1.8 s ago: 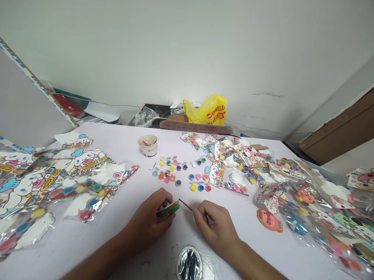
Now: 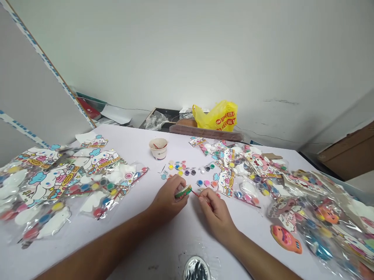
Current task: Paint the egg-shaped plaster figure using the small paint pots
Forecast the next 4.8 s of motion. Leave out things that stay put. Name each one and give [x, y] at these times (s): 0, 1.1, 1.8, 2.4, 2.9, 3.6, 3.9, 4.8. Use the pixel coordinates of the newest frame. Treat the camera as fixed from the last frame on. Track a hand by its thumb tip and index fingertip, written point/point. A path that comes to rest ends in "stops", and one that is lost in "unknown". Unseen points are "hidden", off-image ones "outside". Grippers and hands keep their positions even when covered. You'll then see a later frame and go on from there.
thin red paintbrush: [200, 198] [201, 196] [198, 203] [197, 205] [201, 199] [201, 200] [204, 198] [209, 196]
right hand: [200, 197]/[202, 206] [200, 199]/[207, 210] [198, 201]/[204, 211] [197, 203]/[204, 213] [199, 200]/[204, 211] [199, 199]/[207, 210] [205, 198]/[211, 208] [212, 199]/[217, 208]

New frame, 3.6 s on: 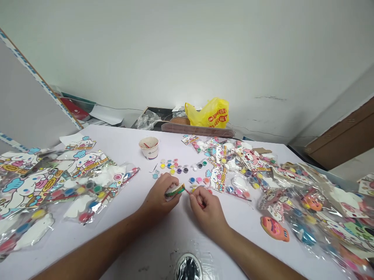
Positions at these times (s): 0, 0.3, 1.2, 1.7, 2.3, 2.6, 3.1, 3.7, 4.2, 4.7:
thin red paintbrush: [193, 198] [195, 195] [200, 193] [199, 190] [194, 201] [194, 202] [195, 199] [196, 199] [196, 194] [197, 194]
right hand: [191, 196]/[198, 207] [196, 195]/[202, 205] [204, 195]/[209, 204] [201, 191]/[206, 203] [193, 200]/[198, 209] [193, 201]/[198, 210] [193, 199]/[198, 208] [195, 198]/[200, 207] [195, 197]/[201, 205] [197, 197]/[203, 205]

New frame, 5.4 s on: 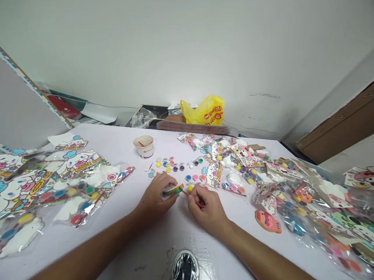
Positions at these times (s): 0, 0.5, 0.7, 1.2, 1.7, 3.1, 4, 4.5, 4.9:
left hand: [175, 191]/[175, 190] [174, 191]/[175, 190] [173, 191]/[174, 190] [173, 191]/[174, 191] [175, 191]/[174, 191] [176, 192]/[176, 190] [176, 195]/[174, 193] [176, 197]/[172, 195] [176, 198]/[172, 196]

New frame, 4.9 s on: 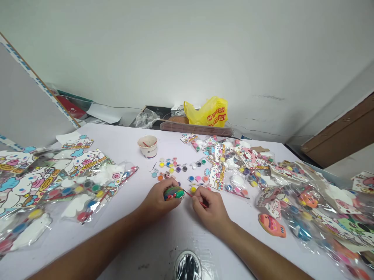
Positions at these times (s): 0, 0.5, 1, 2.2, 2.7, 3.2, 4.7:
painted egg-shaped plaster figure: [174, 193] [174, 193] [174, 192] [176, 190] [173, 190] [174, 192] [184, 214]
thin red paintbrush: [193, 198] [195, 195] [194, 201] [197, 192] [194, 194] [196, 197] [199, 188]
left hand: [179, 198]/[175, 197] [181, 199]/[177, 196] [181, 200]/[177, 195] [179, 195]/[178, 191] [181, 196]/[178, 189] [181, 199]/[178, 191] [184, 221]/[187, 215]
right hand: [195, 199]/[201, 206] [195, 198]/[201, 205] [195, 201]/[202, 208] [198, 195]/[203, 203] [197, 194]/[202, 203] [196, 196]/[200, 206] [200, 189]/[204, 198]

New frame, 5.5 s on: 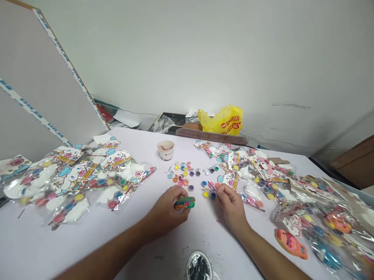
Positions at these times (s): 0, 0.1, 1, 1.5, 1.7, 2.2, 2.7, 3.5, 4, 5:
painted egg-shaped plaster figure: [185, 203] [184, 204] [180, 197] [189, 219] [187, 217] [185, 217] [190, 221] [191, 223] [190, 222] [189, 216]
thin red paintbrush: [216, 190] [215, 190] [215, 190] [215, 192] [214, 191] [214, 192] [214, 191] [214, 191] [215, 191] [219, 183]
left hand: [187, 210]/[186, 206] [185, 211]/[184, 206] [187, 198]/[184, 200] [192, 230]/[191, 194] [191, 224]/[185, 189] [189, 222]/[181, 188] [194, 230]/[190, 195] [192, 234]/[187, 226] [192, 232]/[187, 226] [191, 224]/[187, 220]
right hand: [217, 190]/[221, 200] [217, 190]/[220, 200] [216, 190]/[219, 202] [216, 191]/[217, 201] [215, 191]/[217, 202] [216, 190]/[218, 201] [215, 191]/[218, 201] [215, 191]/[217, 200] [215, 190]/[217, 199] [217, 186]/[215, 191]

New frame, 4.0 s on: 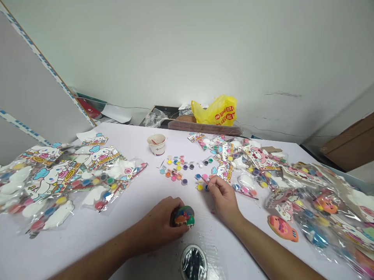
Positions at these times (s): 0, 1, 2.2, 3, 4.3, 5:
painted egg-shaped plaster figure: [183, 217] [182, 211] [183, 210] [182, 209] stops
thin red paintbrush: [208, 184] [212, 175] [200, 185] [221, 146] [214, 161] [215, 160]
left hand: [186, 227]/[181, 222] [184, 219]/[180, 215] [183, 219]/[181, 212] [182, 219]/[180, 211] [184, 217]/[180, 211] [185, 214]/[180, 210]
right hand: [209, 183]/[211, 192] [210, 178]/[208, 183] [199, 190]/[202, 198] [227, 148]/[229, 153] [214, 162]/[215, 168] [218, 161]/[217, 166]

